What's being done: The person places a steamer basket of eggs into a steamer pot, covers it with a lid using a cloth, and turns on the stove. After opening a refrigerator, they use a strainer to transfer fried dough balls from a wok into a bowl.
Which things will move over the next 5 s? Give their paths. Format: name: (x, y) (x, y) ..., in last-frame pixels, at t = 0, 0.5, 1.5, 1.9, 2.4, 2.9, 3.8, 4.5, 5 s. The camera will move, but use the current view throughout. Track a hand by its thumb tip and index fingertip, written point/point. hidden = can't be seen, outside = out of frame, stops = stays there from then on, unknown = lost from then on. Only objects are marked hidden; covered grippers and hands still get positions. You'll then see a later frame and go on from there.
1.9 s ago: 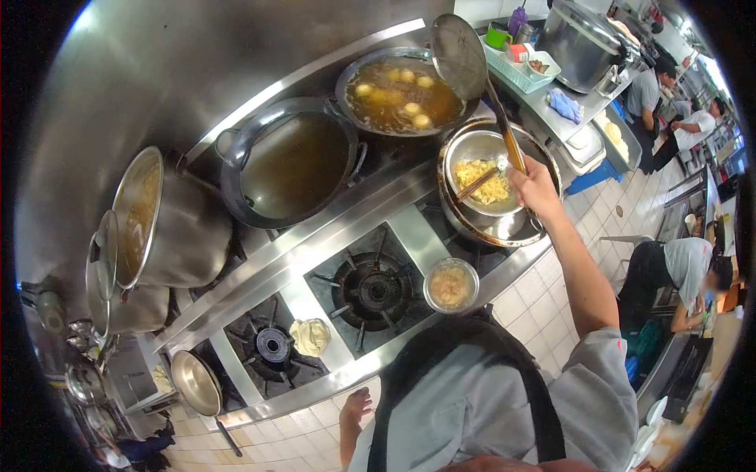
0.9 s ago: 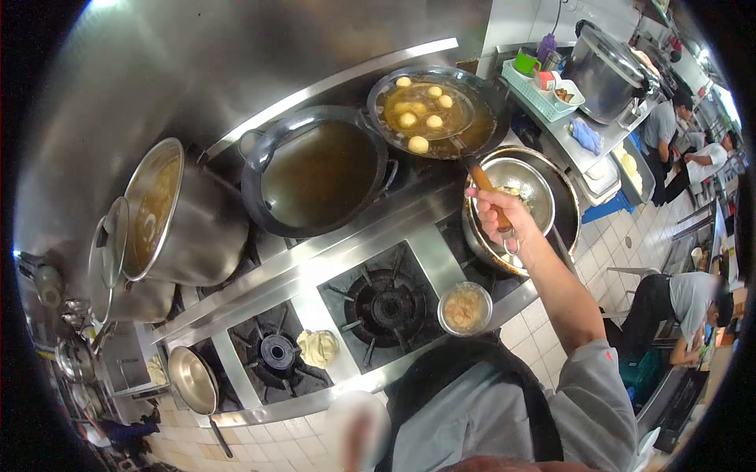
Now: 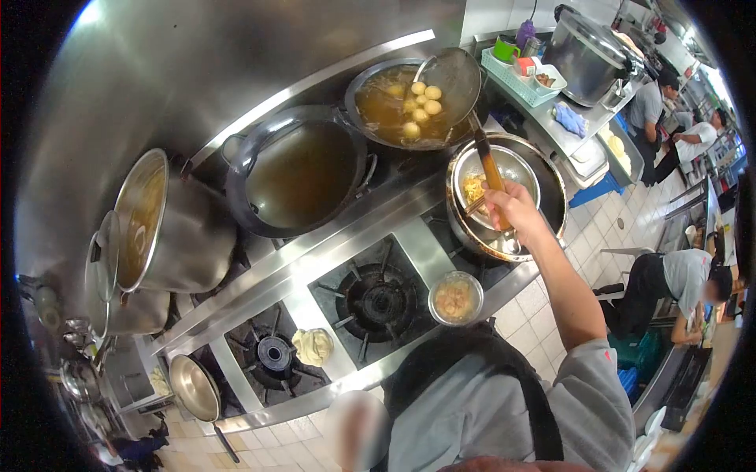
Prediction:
mesh strainer with wooden handle: (449, 88) (459, 70) (447, 80) (439, 76) (472, 59) (448, 79) (476, 92) (536, 126) (541, 162)
batch of fried dough balls: (421, 104) (421, 112) (408, 111) (401, 108) (429, 106) stops
left hand: (368, 403)/(370, 402) (365, 403)/(366, 401) (372, 411)/(373, 407) (373, 411)/(374, 407) (366, 406)/(370, 404) (368, 409)/(371, 408) (361, 392)/(364, 391) (370, 362)/(370, 357) (433, 305)/(426, 298)
right hand: (488, 192)/(483, 189) (509, 193)/(505, 190) (479, 166)/(477, 168) (480, 168)/(474, 163) (510, 170)/(508, 165) (477, 165)/(476, 167) (503, 204)/(493, 194) (531, 301)/(534, 282) (527, 318)/(528, 303)

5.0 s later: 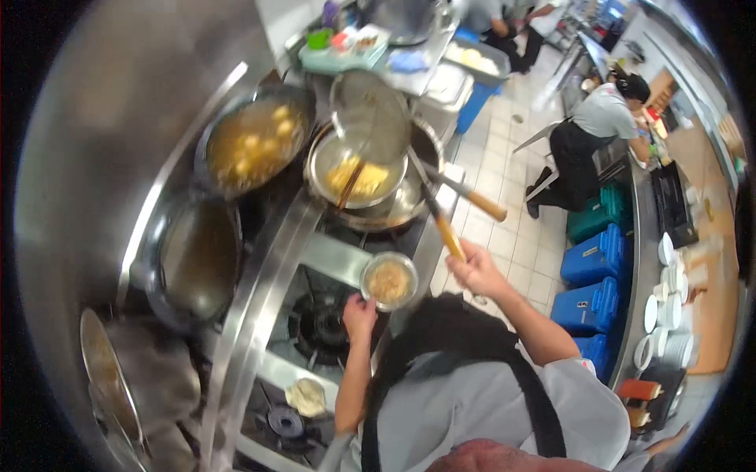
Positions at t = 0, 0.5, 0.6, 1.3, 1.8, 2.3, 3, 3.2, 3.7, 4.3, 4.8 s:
mesh strainer with wooden handle: (371, 118) (374, 119) (375, 118) (364, 99) (373, 96) (359, 109) (368, 135) (372, 120) (387, 103) (388, 115) (370, 121)
left hand: (373, 298)/(364, 297) (372, 303)/(366, 306) (371, 300)/(364, 303) (389, 296)/(383, 293) (374, 333)/(364, 322) (375, 374)/(376, 360) (399, 372)/(406, 345) (423, 396)/(442, 363) (436, 363)/(442, 333) (439, 362)/(444, 331) (434, 360)/(436, 331)
right hand: (449, 260)/(443, 246) (445, 261)/(439, 246) (444, 261)/(437, 248) (456, 260)/(451, 234) (452, 257)/(450, 233) (444, 263)/(441, 242) (444, 270)/(441, 249) (449, 271)/(446, 249) (446, 273)/(443, 253) (443, 276)/(438, 261) (437, 281)/(431, 265)

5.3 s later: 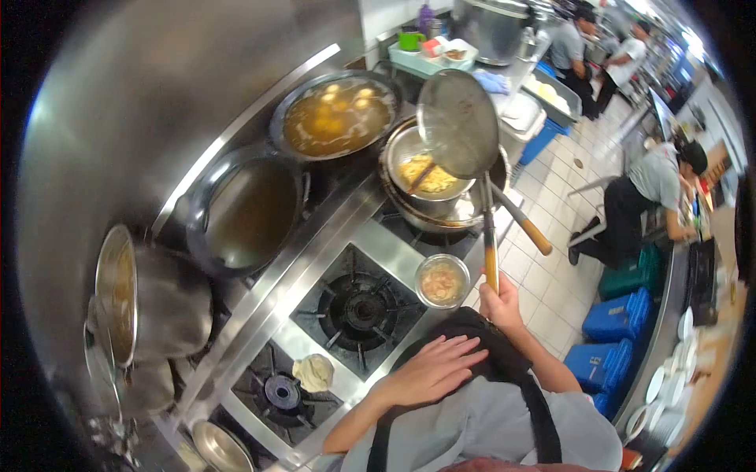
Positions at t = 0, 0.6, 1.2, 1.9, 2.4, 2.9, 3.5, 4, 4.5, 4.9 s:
left hand: (466, 376)/(483, 351) (463, 365)/(465, 334) unknown

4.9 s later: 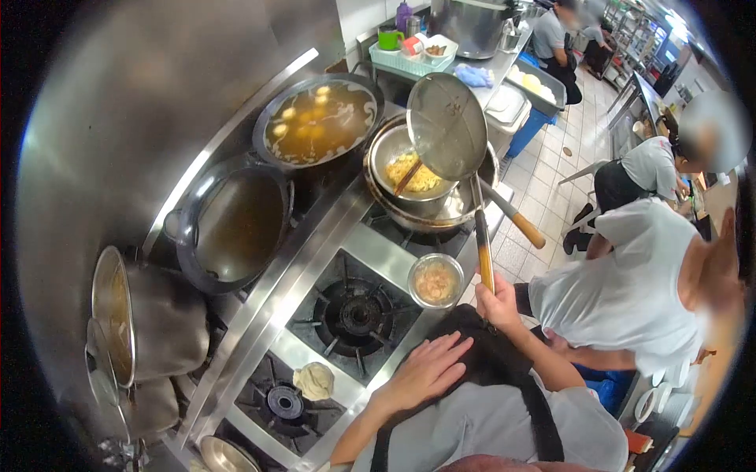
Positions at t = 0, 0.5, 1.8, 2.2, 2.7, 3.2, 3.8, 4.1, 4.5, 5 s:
mesh strainer with wooden handle: (448, 127) (440, 125) (431, 131) (425, 129) (431, 125) (426, 111) (439, 100) (443, 110) (442, 112) (458, 110)
left hand: (461, 370)/(468, 340) (458, 367)/(463, 337) (456, 365)/(460, 347) (450, 366)/(451, 360) (448, 365)/(453, 352) outside outside (287, 446)/(319, 407) (417, 358)/(426, 332) (431, 342)/(444, 326)
right hand: (478, 286)/(476, 271) (475, 285)/(473, 268) (478, 284)/(477, 265) (478, 273)/(477, 254) (481, 273)/(482, 254) (475, 271)/(474, 254) (482, 269)/(481, 252) (485, 275)/(483, 260) (487, 280)/(486, 261) (492, 278)/(490, 262)

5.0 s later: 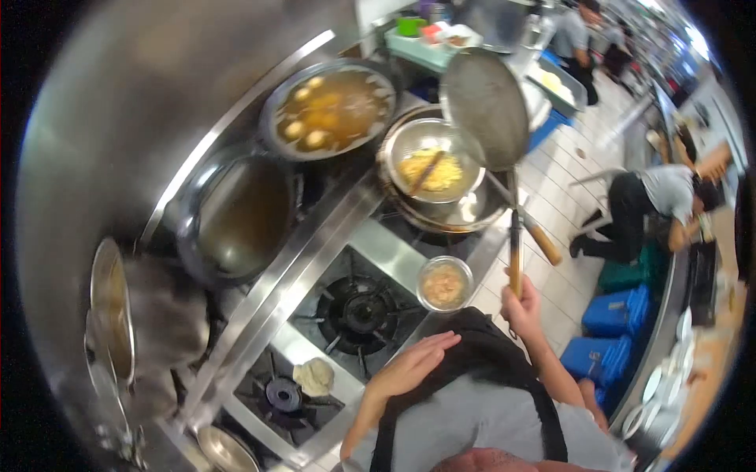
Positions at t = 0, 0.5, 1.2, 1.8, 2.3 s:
mesh strainer with wooden handle: (484, 111) (469, 97) (491, 102) (472, 126) (464, 127)
left hand: (440, 357)/(453, 339) (413, 358)/(412, 336) (449, 342)/(446, 321) (411, 354)/(410, 333) (409, 357)/(409, 334)
right hand: (505, 292)/(503, 275) (507, 270)/(504, 250) (511, 270)/(508, 256) (499, 306)/(498, 287) (490, 305)/(488, 287)

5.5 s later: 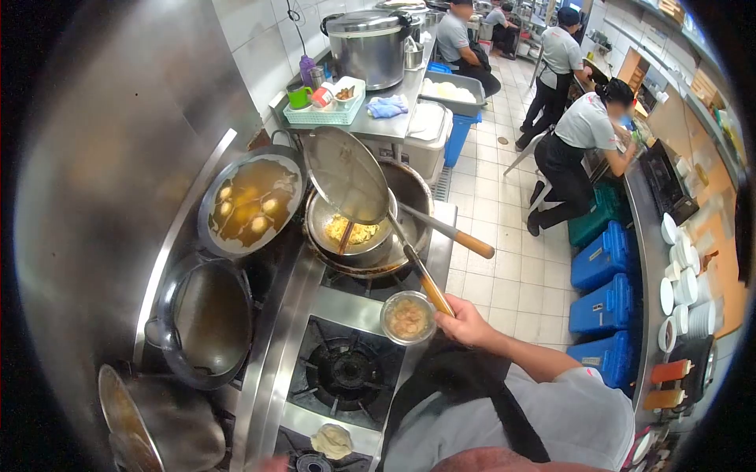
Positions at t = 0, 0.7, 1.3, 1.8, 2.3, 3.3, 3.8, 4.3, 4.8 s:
mesh strainer with wooden handle: (347, 177) (354, 176) (311, 137) (236, 193) (209, 199) (231, 193) (217, 204) (207, 180) (251, 169)
batch of fried dough balls: (246, 209) (246, 209) (246, 209) (246, 209) (246, 209) (246, 209) (246, 209) (240, 214) (229, 223)
left hand: (294, 453)/(278, 454) (420, 391)/(437, 367) (426, 393)/(426, 368) (401, 398)/(409, 393) (397, 398)/(404, 383) (396, 399)/(397, 378) stops
right hand: (436, 316)/(428, 301) (440, 315)/(432, 299) (411, 283)/(400, 269) (364, 279)/(355, 262) (343, 287)/(333, 271) (331, 267)/(327, 261) (315, 272)/(310, 265) (320, 249)/(313, 242) (335, 239)/(332, 234)

